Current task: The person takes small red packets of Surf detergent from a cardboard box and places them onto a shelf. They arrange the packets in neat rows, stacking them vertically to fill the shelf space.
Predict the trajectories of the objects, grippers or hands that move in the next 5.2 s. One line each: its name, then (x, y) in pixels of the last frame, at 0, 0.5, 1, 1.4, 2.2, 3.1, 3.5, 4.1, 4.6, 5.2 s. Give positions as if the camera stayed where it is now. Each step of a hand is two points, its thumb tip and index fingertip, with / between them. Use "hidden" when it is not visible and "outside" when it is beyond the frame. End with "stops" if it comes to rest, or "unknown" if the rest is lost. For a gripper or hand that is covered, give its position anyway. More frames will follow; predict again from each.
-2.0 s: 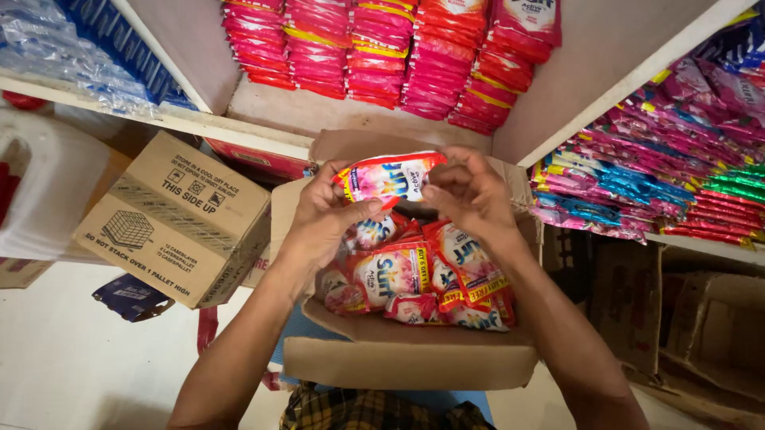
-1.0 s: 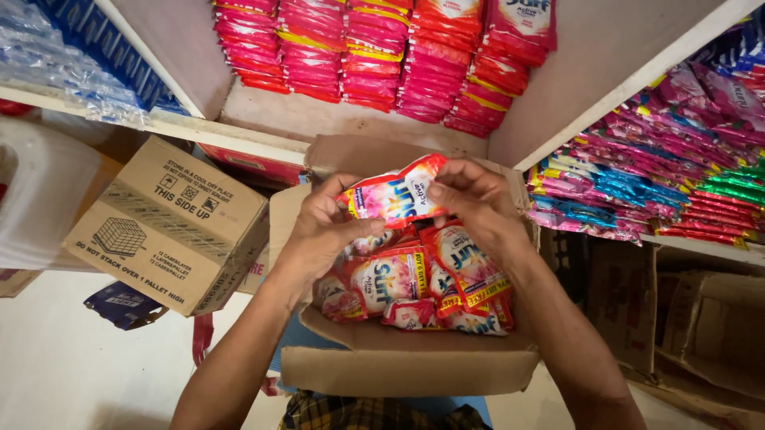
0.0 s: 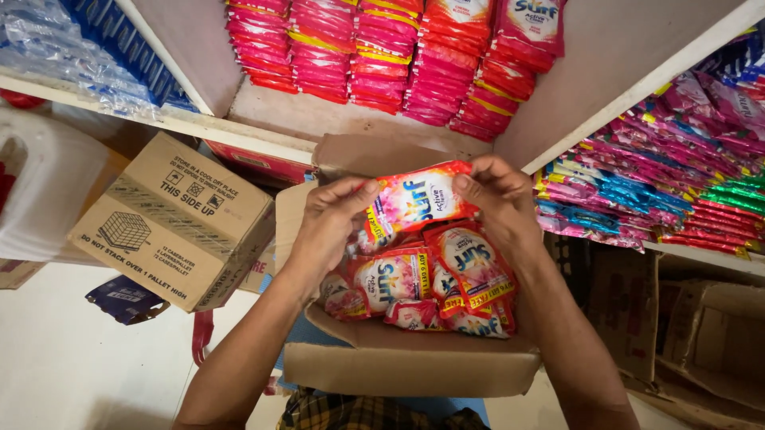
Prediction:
red Surf detergent packet: (415, 199) (412, 198) (404, 188) (415, 184) (388, 218) (401, 213) (402, 202) (404, 197) stops
left hand: (373, 187)/(380, 188) (369, 187)/(374, 184) (386, 206)/(359, 143) (383, 217)/(383, 176) (378, 196)/(351, 151) (384, 211)/(385, 204) (389, 222)/(389, 201) (389, 214)/(392, 169) (379, 213)/(390, 172) (375, 218)/(384, 158)
right hand: (462, 179)/(463, 177) (453, 183)/(452, 167) (426, 202)/(427, 160) (436, 194)/(443, 161) (415, 235)/(407, 204) (418, 198)/(415, 187) (432, 181)/(426, 170) (412, 202)/(411, 163) (444, 168)/(432, 164) (451, 166)/(442, 169)

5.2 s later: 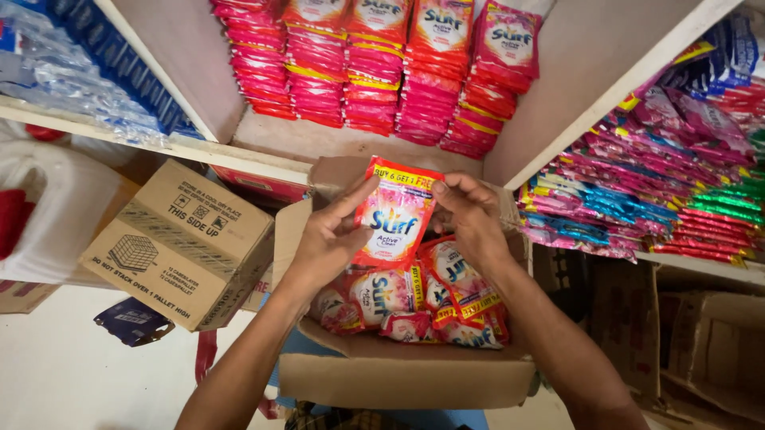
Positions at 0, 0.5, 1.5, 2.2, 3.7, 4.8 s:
red Surf detergent packet: (396, 213) (375, 158) outside outside outside outside
left hand: (369, 233)/(376, 177) (350, 175)/(350, 113) outside outside (357, 285)/(370, 269) (402, 225)/(402, 213)
right hand: (440, 184)/(433, 187) (392, 174)/(389, 136) (342, 8)/outside (380, 34)/(375, 14) (402, 284)/(394, 263) (431, 210)/(432, 203)

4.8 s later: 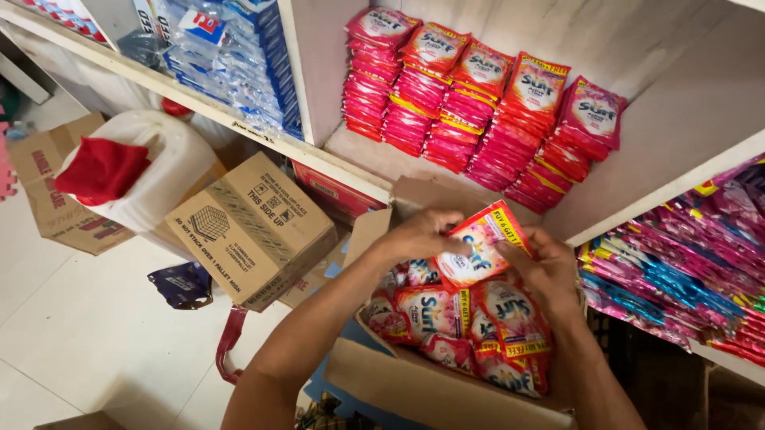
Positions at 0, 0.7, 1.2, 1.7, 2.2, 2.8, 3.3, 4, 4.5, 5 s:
red Surf detergent packet: (480, 245) (501, 220) (482, 218) (466, 230) (474, 254) (474, 247) (471, 242) (467, 249) (480, 245) (492, 229)
left hand: (470, 252)/(471, 242) (463, 224)/(466, 205) (450, 198)/(449, 189) (457, 205)/(459, 196) (470, 229)/(473, 217) (468, 222)/(469, 217) (470, 222)/(471, 216) (472, 238)/(474, 235) (468, 249)/(455, 221) (458, 205)/(466, 205)
right hand: (502, 245)/(503, 239) (537, 228)/(536, 222) (515, 233)/(510, 230) (500, 245)/(498, 230) (502, 239)/(493, 238) (510, 237)/(505, 235) (505, 236)/(502, 231) (485, 250)/(486, 234) (501, 241)/(500, 235) (527, 221)/(524, 213)

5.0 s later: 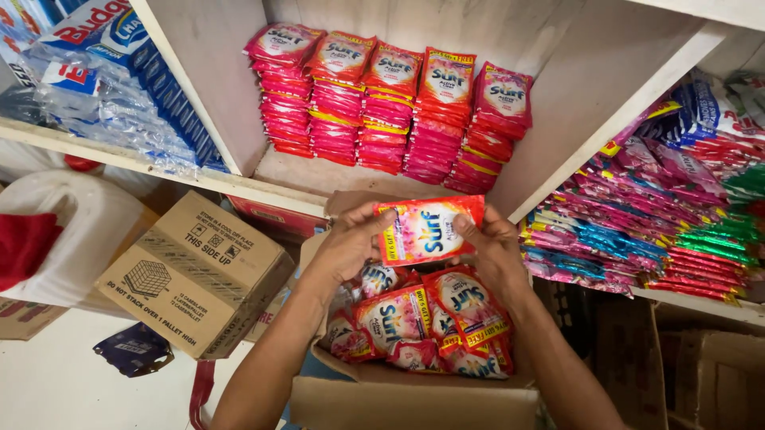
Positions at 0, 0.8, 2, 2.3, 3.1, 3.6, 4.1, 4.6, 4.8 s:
red Surf detergent packet: (430, 231) (413, 241) (409, 244) (414, 238) (413, 201) (419, 82) (410, 57) (411, 67) (407, 67)
left hand: (392, 213)/(401, 212) (397, 232)/(395, 207) (402, 240)/(403, 208) (401, 247)/(399, 205) (385, 214)/(377, 177) (390, 101)/(404, 60) (388, 74)/(399, 33) (390, 85)/(393, 52) (381, 79)/(388, 51)
right hand: (460, 217)/(457, 209) (435, 245)/(430, 238) (433, 256)/(423, 235) (436, 249)/(427, 221) (435, 214)/(419, 183) (440, 100)/(437, 64) (426, 70)/(425, 51) (425, 80)/(422, 70) (421, 72)/(418, 58)

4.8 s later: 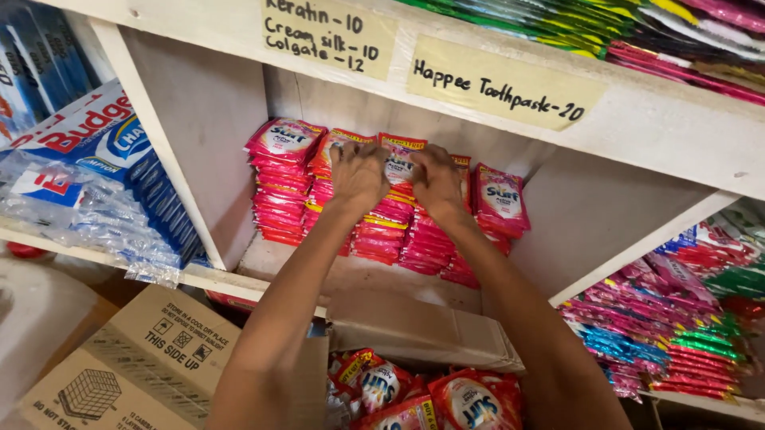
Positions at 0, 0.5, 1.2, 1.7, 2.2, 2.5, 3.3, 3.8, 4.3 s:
red Surf detergent packet: (476, 404) (476, 404) (476, 404) (476, 404) (476, 404) (476, 404) outside outside (463, 361)
left hand: (380, 175)/(387, 150) (386, 188)/(387, 165) (385, 233)/(381, 181) (446, 312)/(452, 297) (431, 406)/(436, 391) (450, 408)/(455, 393) (467, 415)/(470, 393) (495, 419)/(504, 389) (464, 345)/(473, 316)
right hand: (417, 169)/(414, 157) (402, 172)/(402, 157) (426, 189)/(431, 162) (468, 278)/(472, 244) (494, 368)/(494, 350) (497, 371)/(499, 358) (494, 371)/(489, 362) (508, 362)/(505, 352) (523, 361)/(502, 342)

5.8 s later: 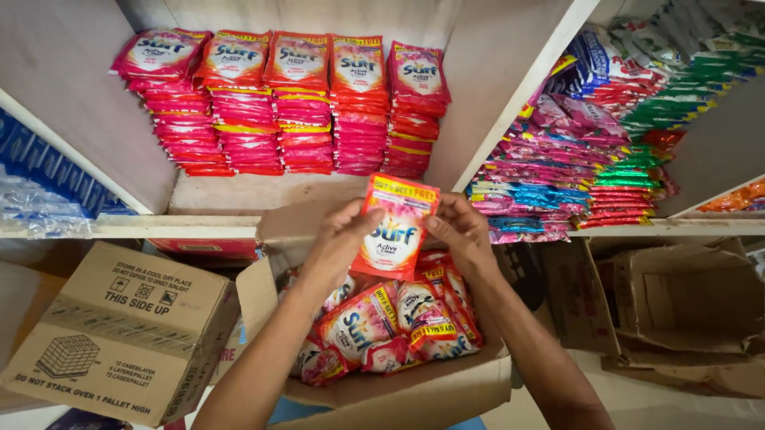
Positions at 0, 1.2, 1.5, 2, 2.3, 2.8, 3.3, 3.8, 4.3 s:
red Surf detergent packet: (394, 227) (397, 235) (394, 236) (388, 228) (388, 223) (388, 166) (377, 84) (362, 33) (365, 52)
left hand: (379, 212)/(389, 207) (383, 215)/(397, 211) (381, 213)/(394, 208) (376, 220)/(379, 201) (378, 220)/(374, 193) (365, 181)/(359, 142) (352, 109)/(355, 63) (343, 54)/(344, 12) (350, 71)/(355, 34)
right hand: (431, 218)/(428, 201) (431, 214)/(431, 203) (424, 222)/(420, 197) (410, 242)/(403, 211) (412, 235)/(403, 200) (415, 180)/(405, 144) (403, 100)/(397, 63) (390, 42)/(387, 21) (388, 61)/(386, 48)

